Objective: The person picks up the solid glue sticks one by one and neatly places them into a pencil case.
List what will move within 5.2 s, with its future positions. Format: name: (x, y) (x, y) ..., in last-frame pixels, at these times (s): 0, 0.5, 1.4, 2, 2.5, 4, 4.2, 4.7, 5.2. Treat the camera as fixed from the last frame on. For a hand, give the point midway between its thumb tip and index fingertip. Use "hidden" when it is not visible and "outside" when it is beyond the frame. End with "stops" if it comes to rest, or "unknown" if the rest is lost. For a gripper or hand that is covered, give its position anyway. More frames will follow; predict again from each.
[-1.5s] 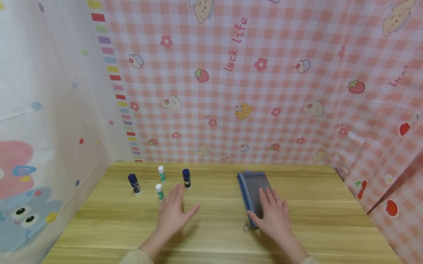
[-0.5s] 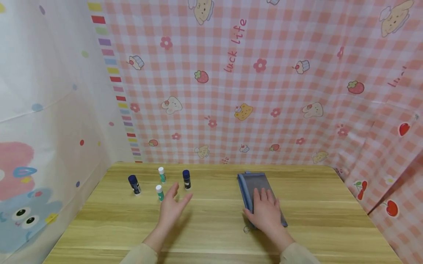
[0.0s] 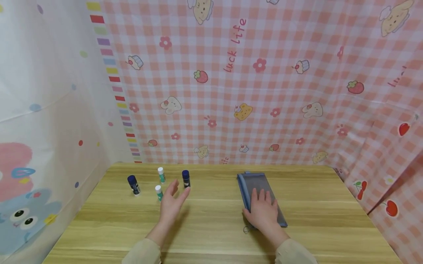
dark blue glue stick: (186, 179) (186, 179) (186, 179) (186, 180) (187, 179) (199, 184) (202, 185) (216, 192) (226, 196)
left hand: (183, 182) (183, 179) (183, 176) (185, 174) (186, 175) (197, 177) (201, 178) (213, 183) (222, 186)

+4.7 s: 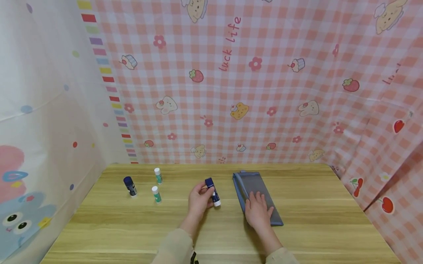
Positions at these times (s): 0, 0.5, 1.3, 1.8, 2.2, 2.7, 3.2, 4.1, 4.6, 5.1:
dark blue glue stick: (213, 192) (223, 196) (234, 196) (240, 199) (241, 200) hidden hidden hidden hidden hidden
left hand: (211, 183) (219, 186) (231, 186) (237, 189) (239, 190) (238, 189) (239, 189) (222, 188) (208, 182) (194, 179)

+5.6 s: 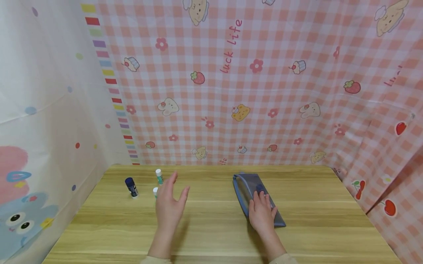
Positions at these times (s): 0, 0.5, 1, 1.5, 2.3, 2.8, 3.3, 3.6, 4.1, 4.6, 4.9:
left hand: (183, 177) (173, 176) (161, 176) (151, 179) (133, 181) (129, 182) (127, 181) (128, 181) (131, 181) stops

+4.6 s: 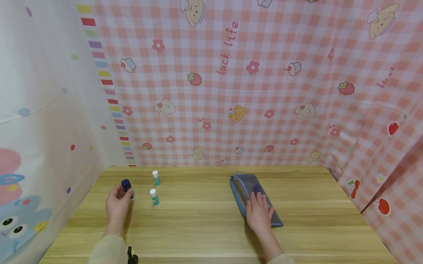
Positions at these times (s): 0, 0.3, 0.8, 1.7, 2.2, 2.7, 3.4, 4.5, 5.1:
dark blue glue stick: (128, 189) (128, 189) (128, 191) (128, 196) (129, 193) (138, 191) (162, 197) (206, 206) (221, 205)
left hand: (130, 184) (130, 184) (130, 185) (130, 188) (133, 185) (142, 185) (163, 188) (205, 196) (219, 194)

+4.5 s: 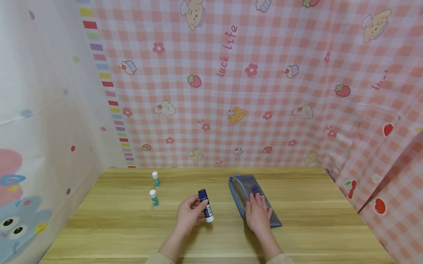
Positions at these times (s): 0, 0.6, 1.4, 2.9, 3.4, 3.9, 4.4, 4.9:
dark blue glue stick: (206, 205) (221, 205) (229, 202) hidden hidden hidden hidden hidden
left hand: (205, 196) (218, 195) (227, 193) (235, 193) (233, 193) (227, 194) (218, 192) (201, 186)

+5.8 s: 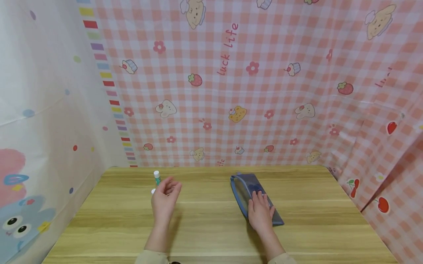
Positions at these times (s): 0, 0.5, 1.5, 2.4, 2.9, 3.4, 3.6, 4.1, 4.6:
green glue stick with white cap: (153, 192) (153, 192) (153, 192) (153, 192) (156, 197) (156, 197) (156, 198) (157, 198) (160, 199)
left hand: (177, 178) (169, 177) (161, 181) (156, 186) (157, 189) (158, 192) stops

